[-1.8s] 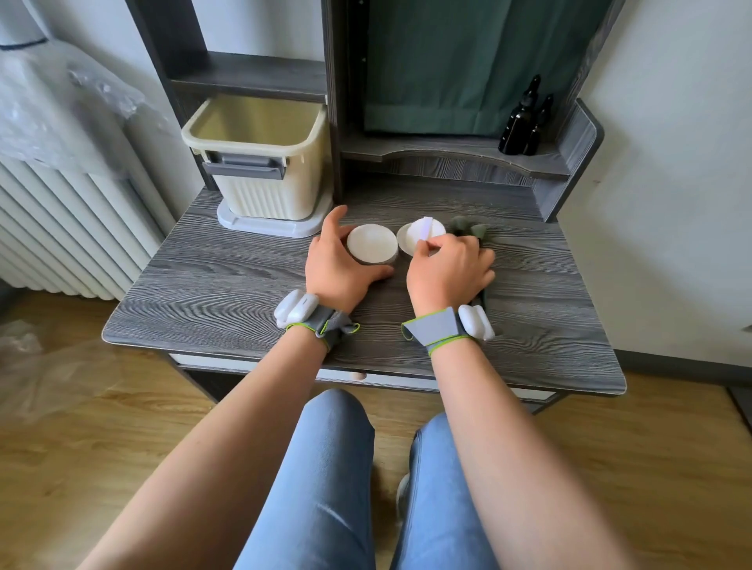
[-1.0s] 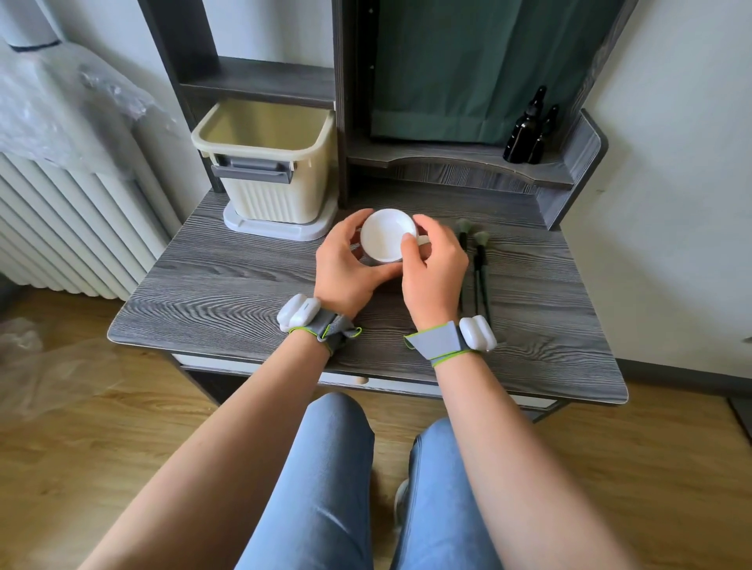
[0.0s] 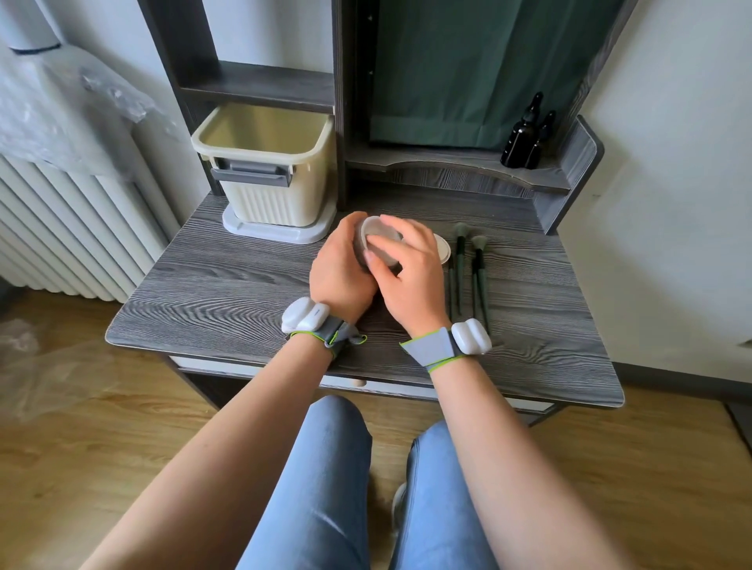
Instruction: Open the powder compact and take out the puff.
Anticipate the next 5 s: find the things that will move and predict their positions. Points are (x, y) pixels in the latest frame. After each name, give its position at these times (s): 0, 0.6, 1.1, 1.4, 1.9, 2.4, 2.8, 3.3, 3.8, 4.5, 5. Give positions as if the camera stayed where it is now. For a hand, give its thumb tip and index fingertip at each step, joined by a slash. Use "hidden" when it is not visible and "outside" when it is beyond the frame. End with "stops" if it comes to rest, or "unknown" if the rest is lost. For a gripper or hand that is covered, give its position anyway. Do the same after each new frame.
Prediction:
left hand: (374, 252)/(364, 213) (384, 251)/(360, 210) (367, 251)/(367, 215) (365, 253)/(367, 213) (391, 278)/(361, 220) (392, 258)/(353, 225) (400, 268)/(368, 229) (376, 246)/(348, 234) (375, 251)/(360, 234) (356, 322)/(356, 311) (304, 405)/(307, 378)
right hand: (370, 249)/(368, 241) (379, 251)/(381, 256) (371, 255)/(376, 259) (369, 254)/(375, 259) (426, 242)/(427, 238) (394, 254)/(388, 246) (399, 238)/(412, 242) (374, 245)/(380, 230) (373, 246)/(391, 223) (404, 329)/(405, 315) (360, 387)/(368, 398)

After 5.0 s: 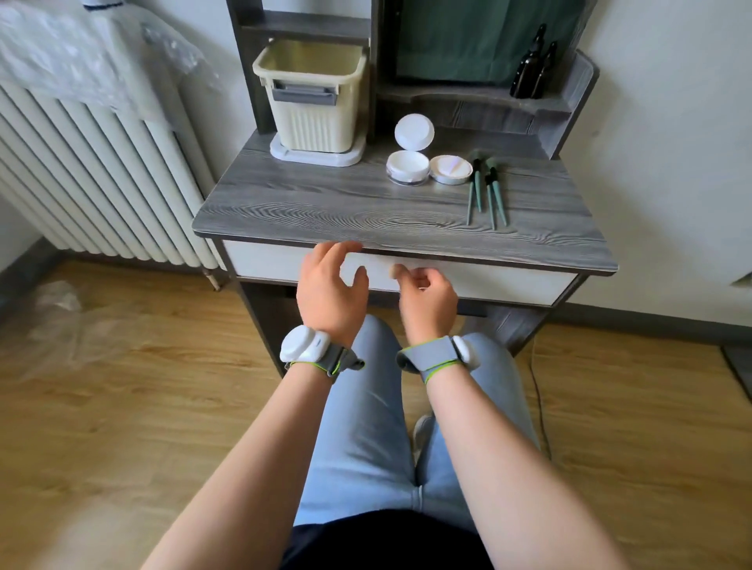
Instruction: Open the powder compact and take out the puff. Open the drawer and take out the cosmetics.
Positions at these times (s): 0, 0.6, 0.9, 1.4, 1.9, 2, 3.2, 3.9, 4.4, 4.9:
white-front drawer with wooden knob: (396, 271) (398, 274) (398, 292) (400, 298) (397, 314) (397, 322) (391, 364) stops
beige foundation tube: hidden hidden hidden hidden (437, 286) (437, 286) (456, 319) (424, 318) (417, 313) hidden
rose-gold tube cap: hidden hidden hidden hidden (426, 280) (426, 280) (437, 304) (421, 316) (413, 309) hidden
slim gold eyebrow pencil: hidden hidden hidden hidden hidden hidden hidden (410, 327) (403, 311) (400, 307)
small gold pencil cap: hidden hidden hidden hidden hidden hidden hidden (400, 327) (392, 307) (390, 304)
dark red lip gloss tube: hidden hidden hidden hidden hidden hidden hidden (334, 338) (371, 338) (383, 302)
lip gloss cap with applicator wand: hidden hidden hidden hidden hidden hidden hidden hidden (382, 331) (387, 300)
left hand: (360, 270)/(361, 248) (338, 296)/(354, 238) (352, 311)/(357, 239) (375, 311)/(383, 258) (379, 302)/(384, 281) (378, 307)/(382, 291) (431, 326)/(429, 310) (342, 333)/(342, 346) (378, 337)/(375, 329) (389, 298)/(375, 297)
right hand: (401, 264)/(407, 278) (393, 267)/(390, 287) (393, 294)/(395, 321) (391, 302)/(389, 324) (394, 312)/(401, 346) (393, 322)/(402, 358) (467, 314)/(466, 299) (428, 320)/(432, 323) (427, 313)/(421, 316) (413, 306)/(405, 304)

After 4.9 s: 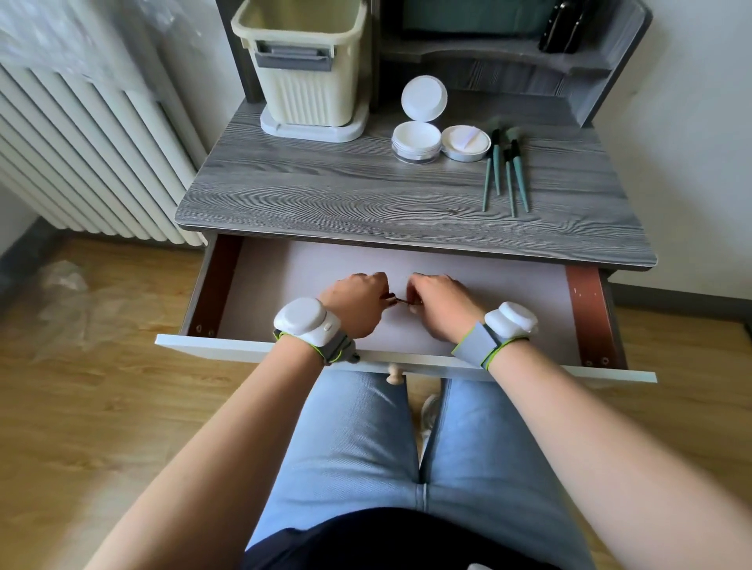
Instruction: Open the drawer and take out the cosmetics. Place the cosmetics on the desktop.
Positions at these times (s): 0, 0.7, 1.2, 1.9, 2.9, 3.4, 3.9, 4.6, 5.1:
white-front drawer with wooden knob: (396, 368) (396, 368) (396, 368) (396, 368) (391, 332) (404, 271) (401, 261) stops
beige foundation tube: hidden hidden hidden (387, 194) (387, 194) (387, 194) (387, 194) (369, 178) (373, 151)
rose-gold tube cap: hidden hidden hidden (351, 164) (351, 164) (351, 164) (351, 164) (353, 145) (354, 131)
slim gold eyebrow pencil: (405, 301) (348, 146) (319, 163) stops
small gold pencil cap: (395, 299) (332, 138) (319, 143) (304, 150) stops
dark red lip gloss tube: (387, 297) (315, 161) (303, 168) (296, 184) stops
lip gloss cap with applicator wand: (391, 295) (323, 156) (306, 161) stops
left hand: (393, 294)/(378, 291) (326, 152)/(313, 157) (316, 174)/(297, 162) (397, 357)/(388, 254) (396, 314)/(399, 239) (402, 241)/(376, 226) (377, 225)/(370, 220) (362, 173)/(365, 156) (383, 164)/(371, 140)
right hand: (420, 301)/(411, 299) (362, 151)/(351, 145) (329, 166)/(315, 135) (392, 293)/(394, 226) (382, 315)/(411, 250) (421, 256)/(421, 231) (424, 246)/(417, 222) (383, 192)/(384, 176) (386, 167)/(386, 154)

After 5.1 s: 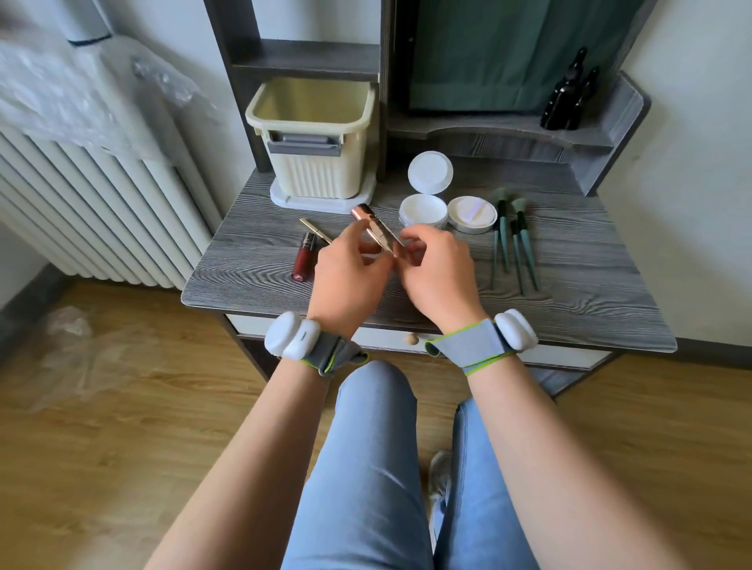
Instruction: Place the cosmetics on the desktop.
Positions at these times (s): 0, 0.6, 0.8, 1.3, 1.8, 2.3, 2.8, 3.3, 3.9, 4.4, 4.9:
beige foundation tube: (381, 234) (420, 239) (417, 243) (406, 253) (397, 265) (391, 239) (388, 244) (384, 252) (378, 261) stops
rose-gold tube cap: (362, 213) (449, 217) (436, 226) (428, 236) (431, 230) (441, 232) (411, 245) (406, 247) hidden hidden hidden
slim gold eyebrow pencil: (323, 235) (323, 235) (323, 235) (323, 235) (323, 235) (323, 235) (323, 235) (323, 235) (327, 218) (373, 207) (374, 220)
small gold pencil cap: (307, 222) (307, 222) (307, 222) (307, 222) (307, 222) (307, 222) (307, 222) (307, 222) (326, 215) (365, 168) (347, 193)
left hand: (391, 251)/(379, 224) (432, 241)/(421, 235) (430, 247)/(416, 260) (417, 252)/(408, 260) (401, 250)/(397, 277) (387, 226)/(383, 252) (392, 226)/(370, 236) (374, 237)/(366, 239) (338, 253)/(337, 255) (378, 225)/(371, 213) (348, 202)/(361, 213)
right hand: (394, 250)/(394, 237) (439, 179)/(436, 219) (433, 197)/(423, 226) (417, 187)/(430, 237) (429, 217)/(419, 213) (430, 237)/(435, 219) (404, 253)/(403, 233) (394, 261)/(401, 235) (402, 240)/(411, 217) (377, 206)/(368, 209) (379, 226)/(371, 241)

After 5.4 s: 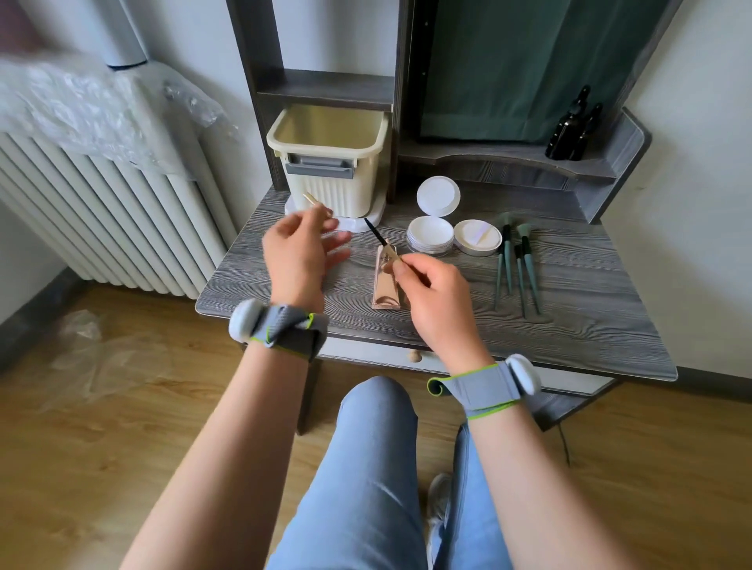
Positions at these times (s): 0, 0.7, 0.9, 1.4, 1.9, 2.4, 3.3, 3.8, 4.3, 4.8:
slim gold eyebrow pencil: (394, 255) (386, 262) (381, 265) (379, 262) (373, 264) (364, 285) (349, 275) (348, 283) (346, 290) (346, 290)
small gold pencil cap: (313, 201) hidden hidden hidden hidden hidden hidden (338, 274) stops
dark red lip gloss tube: (313, 270) (313, 270) (313, 270) (313, 270) (313, 270) (313, 270) (313, 270) (311, 258) (320, 260) (329, 259)
lip gloss cap with applicator wand: (319, 256) (319, 256) (319, 256) (319, 256) (319, 256) (319, 256) (319, 256) (322, 255) (342, 254) (352, 254)
left hand: (325, 211)/(331, 215) (374, 244)/(390, 243) (375, 240)/(385, 244) (372, 231)/(385, 238) (365, 234)/(384, 239) (340, 274)/(363, 262) (339, 269)/(339, 284) (316, 254)/(312, 240) (340, 258)/(335, 247) (351, 266)/(350, 252)
right hand: (397, 260)/(387, 269) (388, 267)/(379, 283) (379, 270)/(372, 282) (389, 268)/(388, 281) (377, 268)/(375, 284) (360, 266)/(363, 276) (354, 259)/(360, 262) (354, 259)/(359, 263) (344, 219)/(356, 242) (351, 229)/(353, 246)

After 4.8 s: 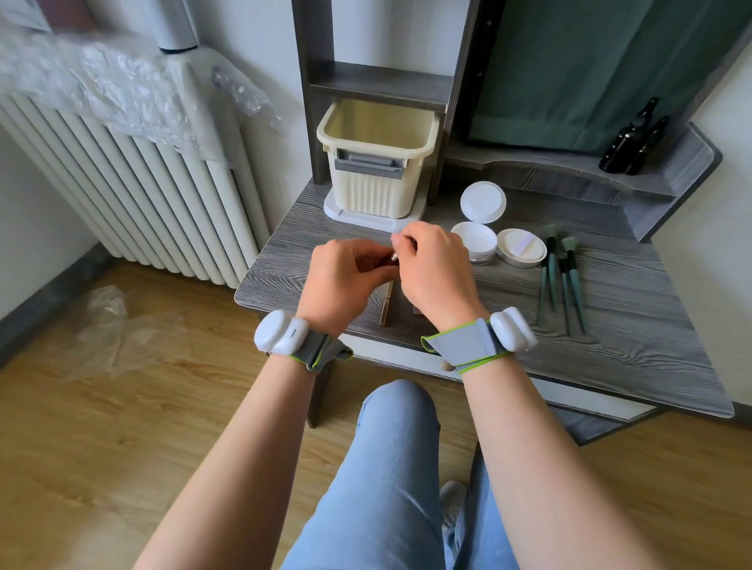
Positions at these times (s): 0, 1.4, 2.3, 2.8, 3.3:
dark red lip gloss tube: (376, 261) (350, 259) (343, 264) (335, 263) (325, 236)
lip gloss cap with applicator wand: (395, 256) (372, 257) (374, 259) (380, 254) (366, 228)
left hand: (397, 270)/(397, 255) (364, 268)/(362, 250) (359, 274)/(356, 256) (347, 269)/(348, 255) (335, 247)/(330, 236)
right hand: (400, 232)/(399, 248) (368, 244)/(377, 268) (393, 259)/(371, 254) (399, 251)/(381, 243) (350, 236)/(363, 228)

